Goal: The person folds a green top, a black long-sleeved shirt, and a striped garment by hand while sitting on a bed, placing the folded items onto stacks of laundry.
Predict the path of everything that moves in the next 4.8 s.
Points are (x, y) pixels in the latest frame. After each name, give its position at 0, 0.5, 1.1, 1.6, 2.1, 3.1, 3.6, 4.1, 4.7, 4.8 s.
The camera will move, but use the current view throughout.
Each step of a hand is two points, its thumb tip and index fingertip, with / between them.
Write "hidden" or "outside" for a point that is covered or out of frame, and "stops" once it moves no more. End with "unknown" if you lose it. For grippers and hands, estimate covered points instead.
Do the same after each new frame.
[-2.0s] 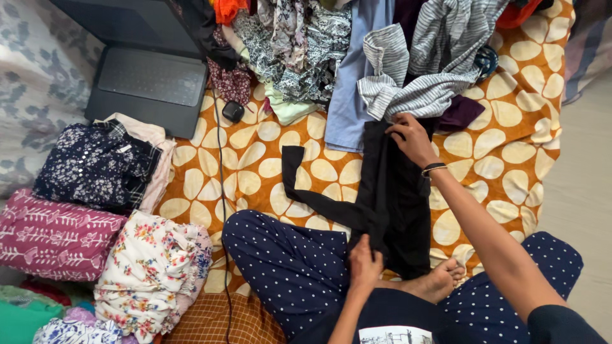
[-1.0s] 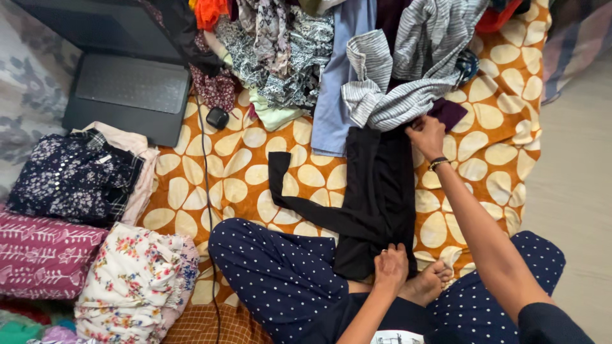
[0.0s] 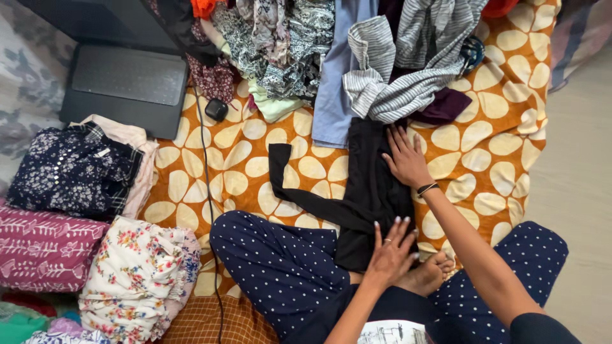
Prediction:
black long-sleeved shirt: (376, 193) (378, 194) (387, 200) (390, 200) (384, 202) (382, 194) (381, 194) (380, 196) (387, 197) (387, 198)
left hand: (412, 255)/(409, 229) (282, 173)/(270, 174) (388, 94)/(400, 86) (415, 101)/(425, 100) (398, 149)/(402, 139) (344, 214)/(344, 205) (353, 252)/(342, 237) (356, 256)/(342, 236) (345, 237)/(372, 219) (347, 241)/(377, 224)
right hand: (385, 154)/(391, 129) (361, 232)/(361, 214) (373, 233)/(373, 220) (423, 180)/(424, 168) (424, 199)/(421, 190) (375, 246)/(396, 250) (397, 246)/(405, 244) (394, 249)/(404, 247) (425, 232)/(400, 213) (424, 238)/(391, 222)

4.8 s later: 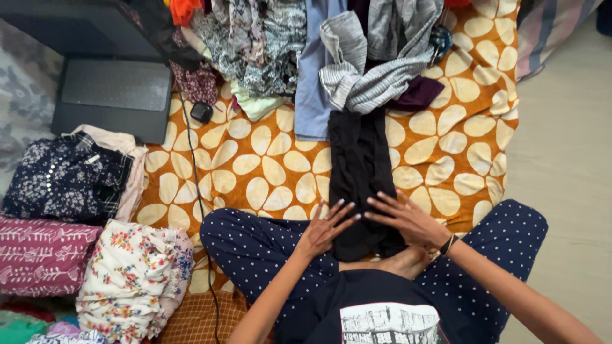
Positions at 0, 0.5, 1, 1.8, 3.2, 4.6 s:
black long-sleeved shirt: (364, 186) (363, 202) (364, 204) (362, 204) (357, 226) (358, 197)
left hand: (329, 231)/(356, 212) (342, 255)/(355, 235) (341, 228)/(333, 233) (334, 171)/(325, 167) (331, 242)/(342, 223) (338, 200)/(323, 181)
right hand: (402, 222)/(368, 209) (409, 242)/(380, 227) (396, 228)/(398, 231) (371, 155)/(382, 145) (369, 247)/(355, 223) (351, 205)/(351, 179)

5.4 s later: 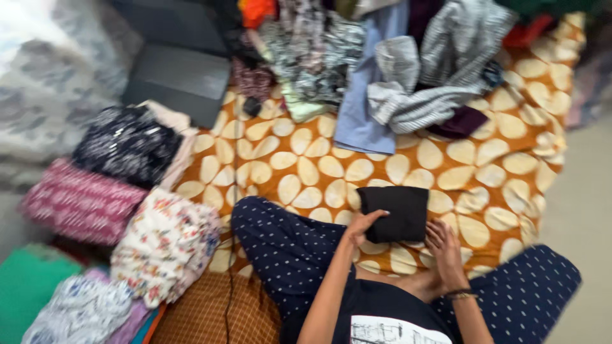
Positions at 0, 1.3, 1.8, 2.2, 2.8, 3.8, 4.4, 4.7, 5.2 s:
black long-sleeved shirt: (394, 214) (144, 242) (149, 233) (153, 229) stops
grey and white striped garment: (435, 76) (435, 76) (435, 76) (435, 76) (435, 76) (411, 175) (419, 178) (449, 111) (379, 133)
left hand: (383, 212)/(383, 208) (130, 249)/(137, 246) (168, 216)/(134, 218) (217, 204)/(185, 200) (395, 229)/(363, 183) (385, 225)/(376, 208) (401, 216)/(394, 210) (401, 137)/(394, 128) (380, 220)/(377, 200)
right hand: (451, 224)/(436, 218) (411, 204)/(401, 204) (406, 203)/(396, 202) (413, 211)/(402, 209) (415, 142)/(425, 117) (447, 162)/(469, 153) (445, 153)/(442, 137) (471, 149)/(483, 124) (395, 221)/(405, 202)

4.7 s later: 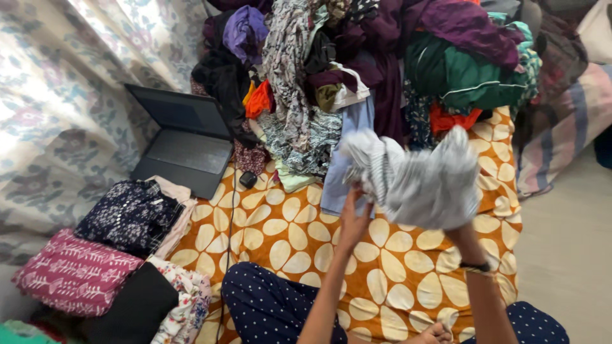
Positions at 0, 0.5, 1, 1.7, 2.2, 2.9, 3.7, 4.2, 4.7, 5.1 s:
grey and white striped garment: (416, 180) (361, 198) (366, 197) (374, 223) (380, 233) (376, 234) (375, 235) (374, 234) (360, 237) (370, 238)
left hand: (367, 203)/(362, 196) (364, 285)/(358, 265) (345, 260)/(345, 256) (340, 275)/(336, 262) (365, 302)/(356, 278) (365, 291)/(355, 269) (358, 281)/(351, 261) (354, 282)/(356, 268) (369, 284)/(347, 260) (359, 287)/(356, 267)
right hand: (426, 210)/(432, 189) (377, 285)/(384, 265) (405, 273)/(410, 261) (400, 285)/(401, 266) (417, 271)/(408, 261) (411, 259)/(401, 246) (402, 271)/(400, 256) (418, 268)/(407, 236) (377, 293)/(382, 250) (408, 254)/(409, 241)

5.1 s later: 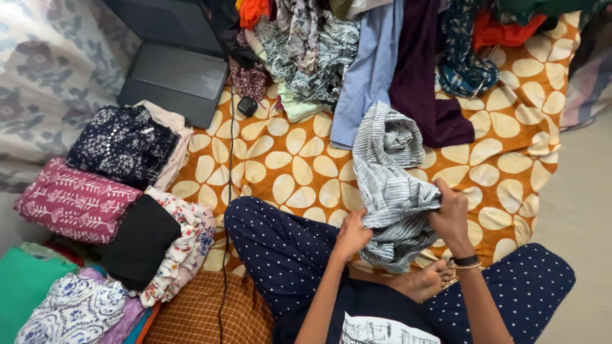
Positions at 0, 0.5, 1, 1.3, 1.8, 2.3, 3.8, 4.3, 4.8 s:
grey and white striped garment: (392, 189) (391, 194) (386, 197) (384, 195) (389, 198) (388, 198) (394, 210) (393, 212) (423, 222)
left hand: (368, 228)/(366, 209) (384, 234)/(379, 212) (371, 227)/(371, 212) (371, 228)/(365, 216) (374, 222)/(369, 203) (373, 220)/(370, 207) (363, 215)/(375, 211) (380, 207)/(372, 219) (290, 172)/(287, 186)
right hand: (426, 202)/(430, 188) (411, 217)/(414, 197) (398, 229)/(400, 199) (383, 231)/(391, 211) (398, 216)/(399, 201) (399, 214)/(398, 192) (383, 238)/(396, 201) (403, 236)/(409, 217) (556, 222)/(565, 219)

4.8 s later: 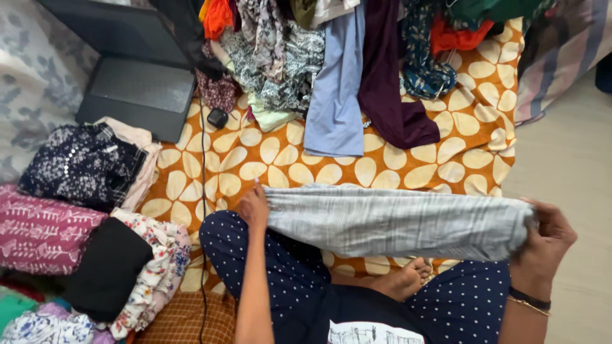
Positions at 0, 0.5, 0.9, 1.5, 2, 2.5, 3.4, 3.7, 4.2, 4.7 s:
grey and white striped garment: (397, 222) (333, 204) (334, 202) (327, 208) (331, 216) (330, 212) (324, 210) (318, 205) (318, 202) (321, 210)
left hand: (262, 181)/(260, 196) (383, 210)/(373, 205) (361, 204)/(366, 202) (371, 198)/(374, 202) (363, 182)/(357, 189) (368, 205)/(368, 203) (362, 219)/(360, 194) (360, 202)/(351, 193) (328, 191)/(323, 180) (362, 199)/(351, 193)
right hand: (515, 213)/(522, 209) (407, 201)/(412, 179) (416, 202)/(422, 187) (399, 232)/(397, 211) (411, 193)/(413, 199) (408, 201)/(408, 192) (393, 207)/(400, 198) (372, 212)/(376, 198) (382, 220)/(378, 211) (372, 221)/(373, 215)

